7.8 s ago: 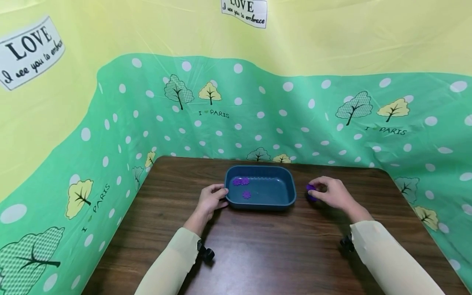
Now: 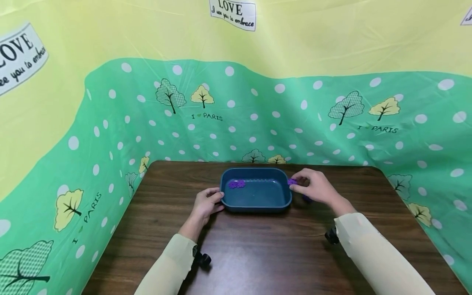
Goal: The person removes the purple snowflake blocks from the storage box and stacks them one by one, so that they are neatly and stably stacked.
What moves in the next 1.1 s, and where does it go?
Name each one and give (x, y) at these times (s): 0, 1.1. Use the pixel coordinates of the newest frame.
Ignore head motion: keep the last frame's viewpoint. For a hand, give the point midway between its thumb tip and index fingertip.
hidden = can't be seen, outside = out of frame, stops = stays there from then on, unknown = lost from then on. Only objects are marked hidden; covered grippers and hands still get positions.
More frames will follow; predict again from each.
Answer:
purple snowflake block: (293, 183) (309, 195)
right hand: (302, 184) (322, 196)

